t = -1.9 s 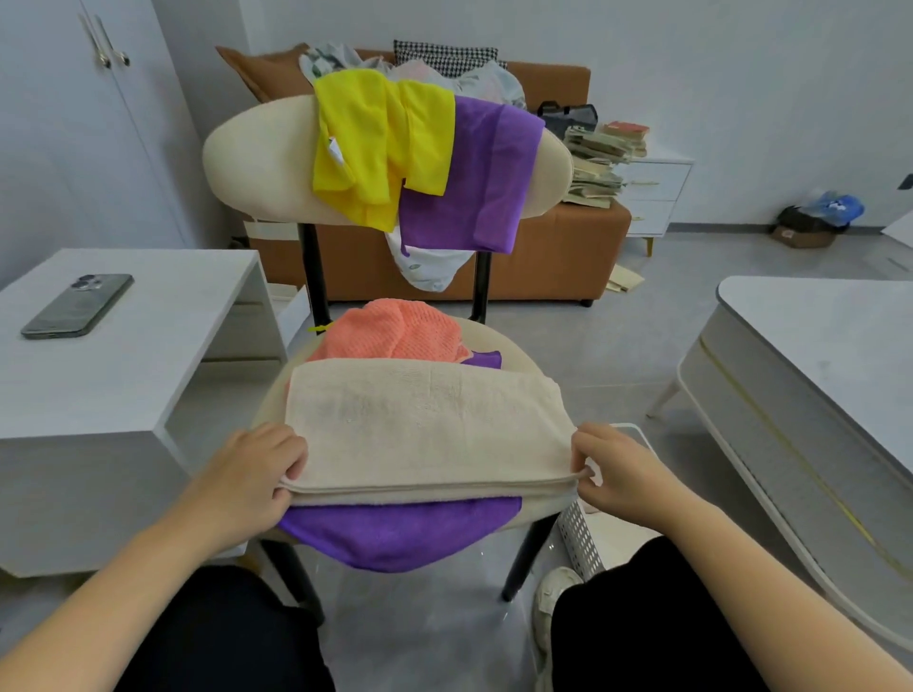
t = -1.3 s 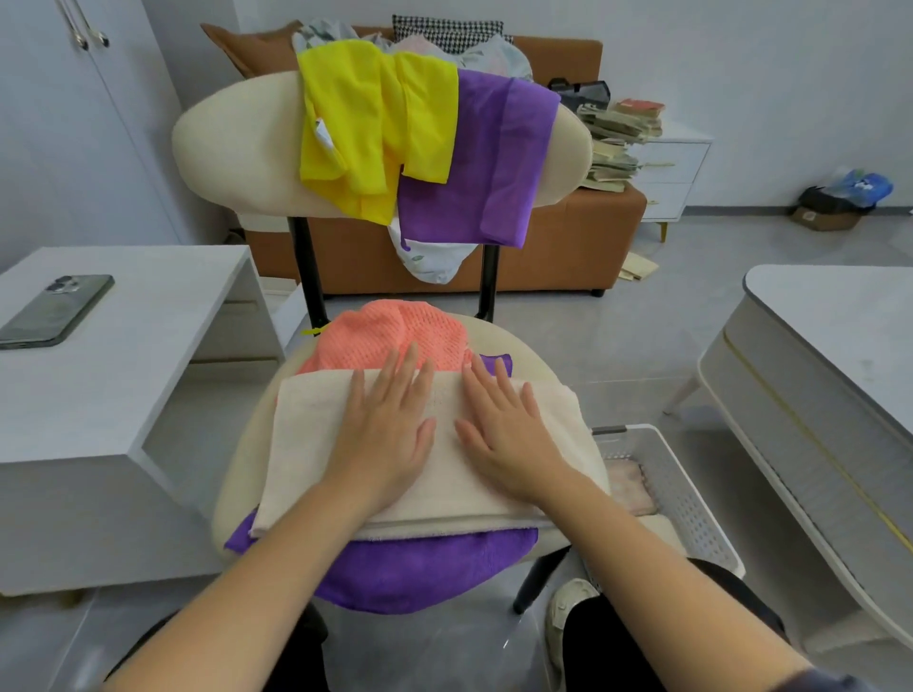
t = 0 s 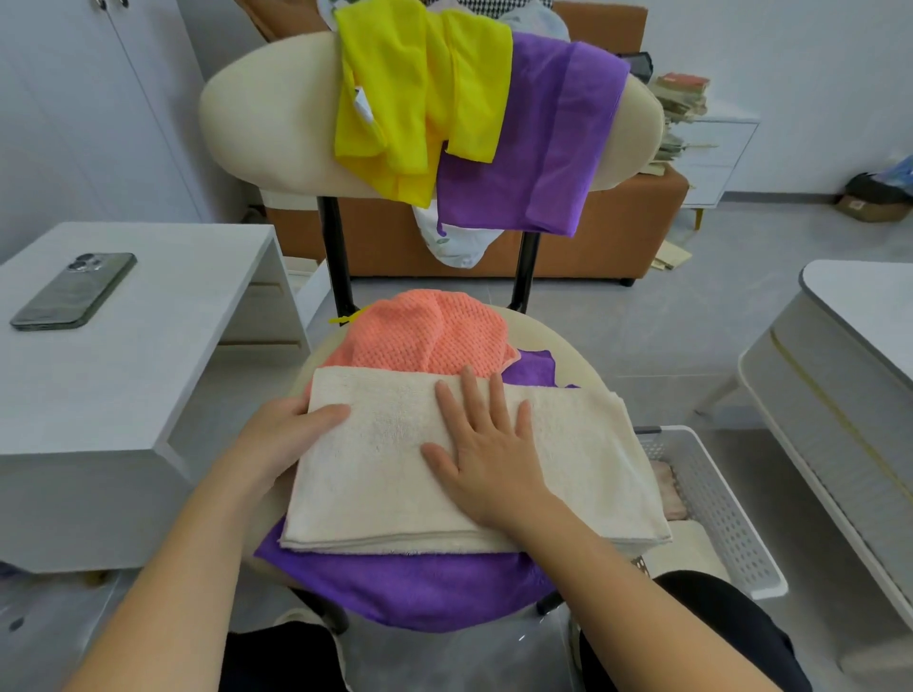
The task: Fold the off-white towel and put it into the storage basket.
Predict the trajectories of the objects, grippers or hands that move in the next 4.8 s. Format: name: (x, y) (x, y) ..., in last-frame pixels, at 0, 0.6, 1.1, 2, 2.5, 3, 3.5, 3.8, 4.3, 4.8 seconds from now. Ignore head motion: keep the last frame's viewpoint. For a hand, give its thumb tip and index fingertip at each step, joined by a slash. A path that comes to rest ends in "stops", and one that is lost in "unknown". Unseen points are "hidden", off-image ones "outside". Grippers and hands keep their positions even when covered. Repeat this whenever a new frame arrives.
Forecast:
off-white towel: (471, 459) (517, 460) (530, 464) (575, 453) (624, 456) (582, 453) (552, 454) (545, 479) (562, 496) (583, 518)
left hand: (348, 403)/(344, 406) (461, 378)/(484, 378) (488, 407)/(501, 374) (513, 371)/(533, 371) (556, 422)/(548, 400) (570, 397)/(562, 385) (548, 409)/(520, 360) (551, 388)/(539, 373) (549, 395)/(524, 386) (583, 421)/(547, 369)
right hand: (429, 443)/(442, 377) (502, 376)/(466, 404) (519, 423)/(543, 360) (551, 408)/(530, 404) (644, 439)/(626, 439) (616, 457)/(566, 415) (583, 391)/(573, 356) (577, 390)/(554, 372) (586, 420)/(570, 408) (594, 443)/(582, 429)

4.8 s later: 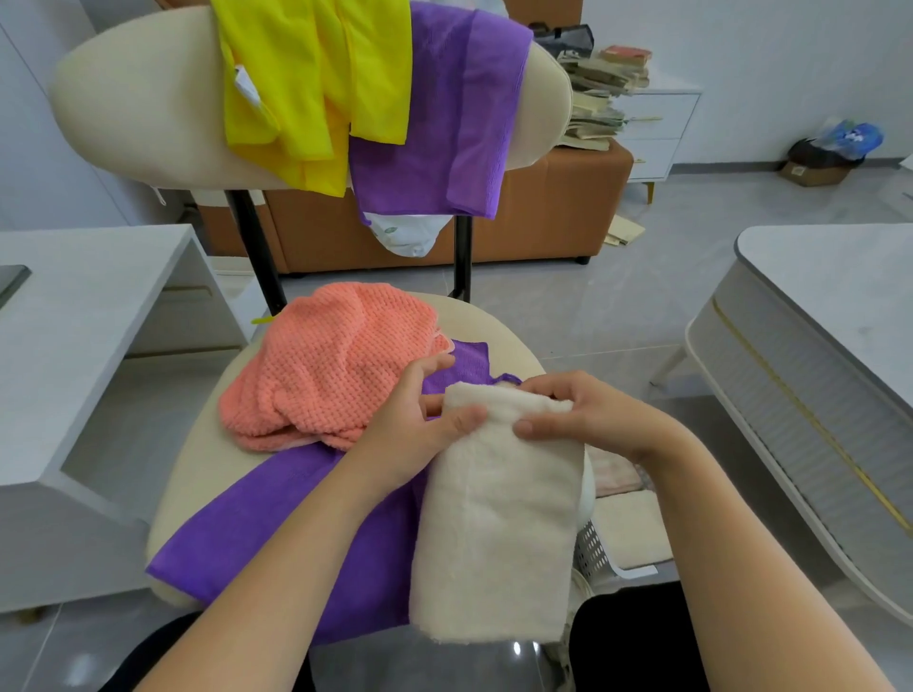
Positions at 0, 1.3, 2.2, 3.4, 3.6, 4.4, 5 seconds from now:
off-white towel: (499, 511) (462, 406) (665, 406) (590, 453) (588, 453) (634, 446) hidden
left hand: (494, 411)/(464, 358) (427, 383)/(441, 404) (638, 399)/(607, 388) (586, 473)/(582, 434) (588, 480)/(583, 436) (615, 446)/(605, 422) (453, 379)/(454, 354)
right hand: (508, 433)/(499, 418) (525, 380)/(503, 358) (714, 380)/(713, 388) (621, 463)/(607, 432) (614, 463)/(601, 430) (663, 447)/(653, 418) (525, 375)/(504, 355)

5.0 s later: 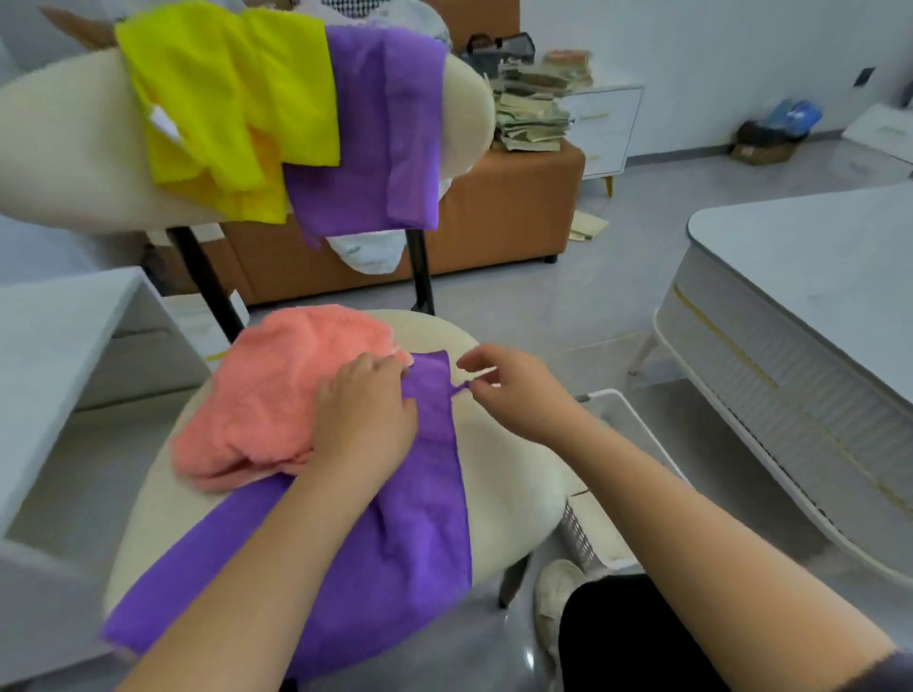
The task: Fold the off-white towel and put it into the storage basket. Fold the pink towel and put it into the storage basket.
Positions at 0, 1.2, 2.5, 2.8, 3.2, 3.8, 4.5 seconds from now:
pink towel: (282, 392) (303, 396) (322, 392) (325, 392) (345, 391) (387, 334) (361, 248)
left hand: (406, 393)/(407, 368) (355, 398)/(331, 370) (336, 374)/(348, 372) (281, 347)/(301, 351) (299, 339)/(309, 338) (261, 229)/(271, 216) outside
right hand: (479, 380)/(457, 362) (414, 363)/(398, 361) (377, 372)/(382, 368) (418, 390)/(401, 392) (424, 362)/(418, 369) (468, 238)/(450, 228) (622, 62)/(668, 58)

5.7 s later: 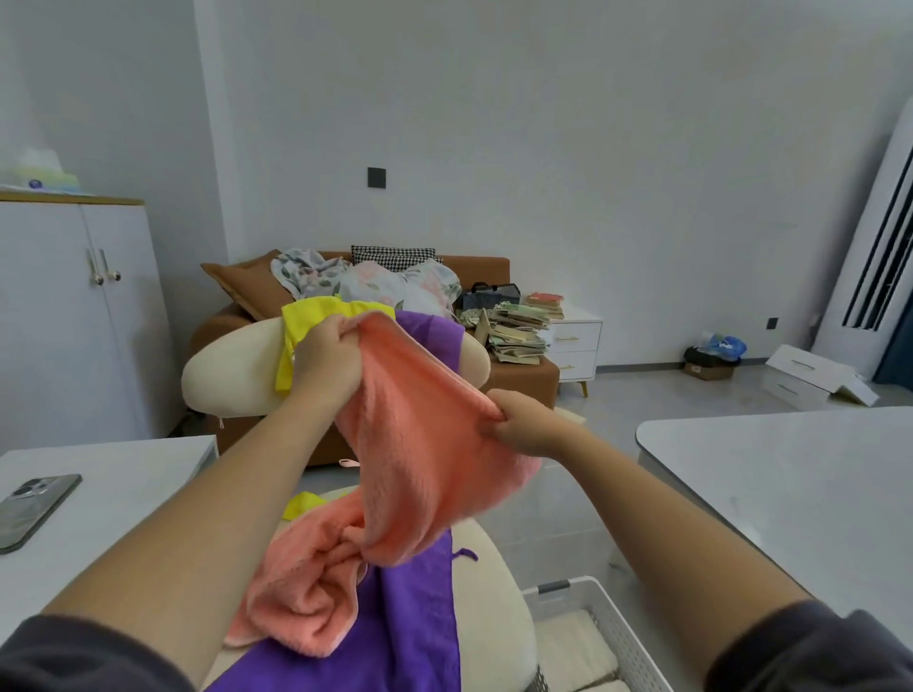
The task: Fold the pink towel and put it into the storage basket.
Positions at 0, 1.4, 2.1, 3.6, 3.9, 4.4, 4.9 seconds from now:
pink towel: (399, 478) (408, 472) (416, 419) (380, 449) (375, 560) (371, 631) (367, 625)
left hand: (345, 322)/(360, 326) (387, 384)/(392, 392) (283, 210)/(270, 239) (282, 300)/(276, 232) (275, 394)/(283, 399) (288, 641)/(299, 648) (414, 613)/(410, 604)
right hand: (480, 425)/(485, 431) (438, 424)/(431, 430) (566, 259)/(568, 285) (484, 283)/(471, 261) (488, 390)/(483, 384) (478, 622)/(472, 638) (460, 576)/(450, 581)

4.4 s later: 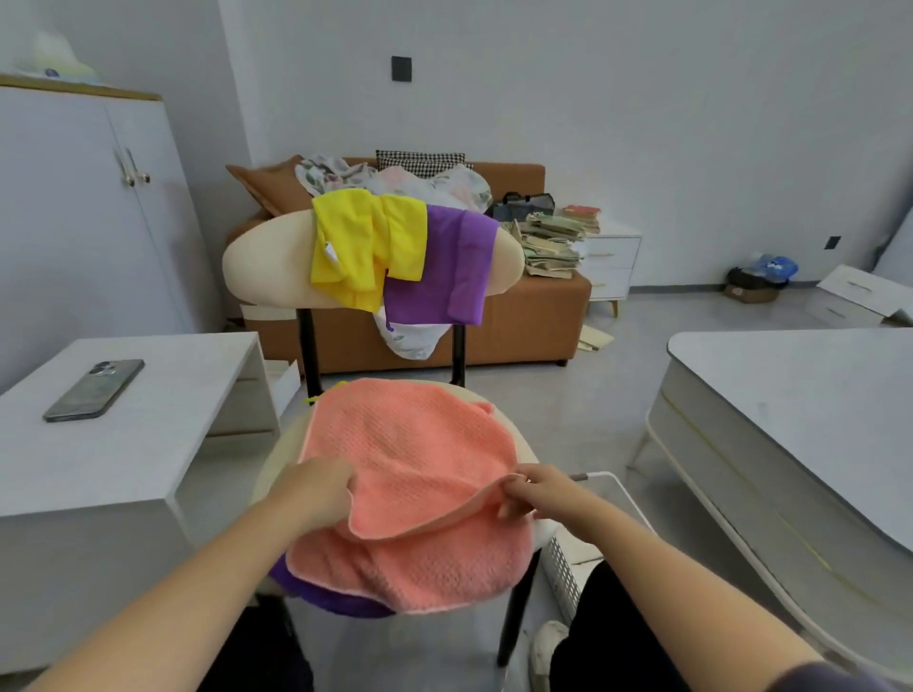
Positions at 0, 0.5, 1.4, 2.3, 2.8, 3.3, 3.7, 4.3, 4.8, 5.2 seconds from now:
pink towel: (411, 485) (406, 483) (408, 475) (387, 456) (388, 456) (390, 450) (391, 446) (395, 436) (418, 429) (418, 424)
left hand: (339, 488)/(348, 494) (448, 477)/(444, 470) (418, 430)/(419, 428) (428, 416)/(428, 415) (427, 435)/(420, 434) (439, 417)/(433, 439) (436, 408)/(434, 428) (451, 436)/(436, 449) (368, 429)/(360, 442) (342, 413)/(341, 410)
right hand: (507, 484)/(501, 496) (490, 448)/(481, 452) (472, 440)/(470, 438) (457, 415)/(453, 419) (454, 430)/(456, 430) (459, 418)/(459, 419) (461, 414)/(461, 417) (472, 403)/(476, 401) (516, 395)/(518, 395) (522, 399)/(524, 399)

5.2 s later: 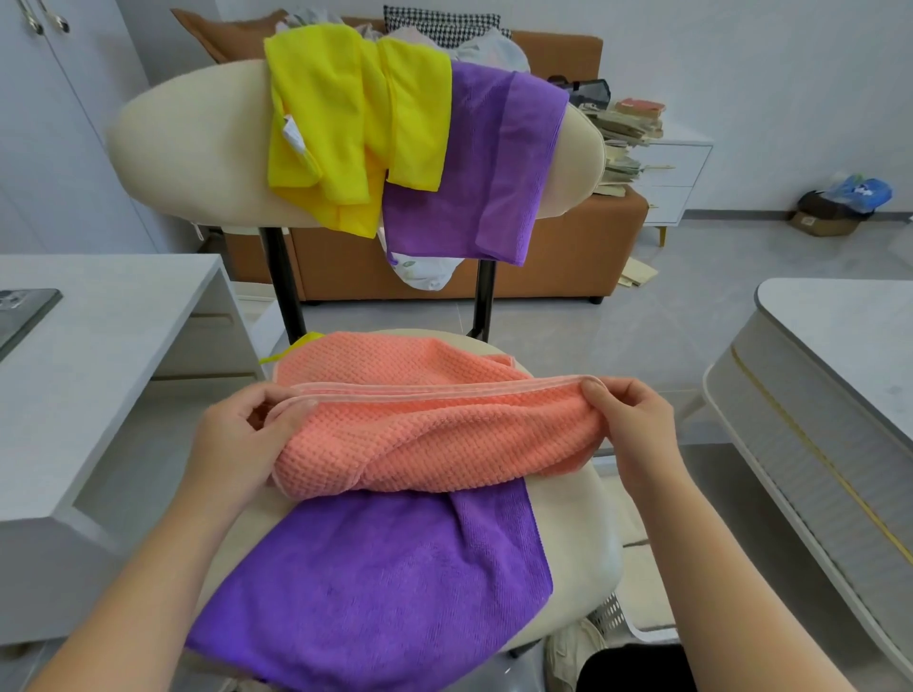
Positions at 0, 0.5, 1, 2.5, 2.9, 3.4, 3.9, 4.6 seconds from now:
pink towel: (428, 421) (432, 416) (468, 240) (439, 545) (436, 537) (434, 522) (420, 523) (431, 522)
left hand: (311, 401)/(309, 400) (277, 392)/(288, 373) outside (230, 593)/(238, 585) (213, 590)/(241, 600) (415, 498)/(407, 431) (287, 456)/(266, 449) (307, 465)/(308, 470)
right hand: (584, 385)/(587, 385) (594, 384)/(590, 387) (888, 23)/(891, 45) (643, 569)/(633, 568) (645, 570)/(627, 576) (452, 498)/(459, 438) (522, 458)/(556, 415) (374, 497)/(396, 430)

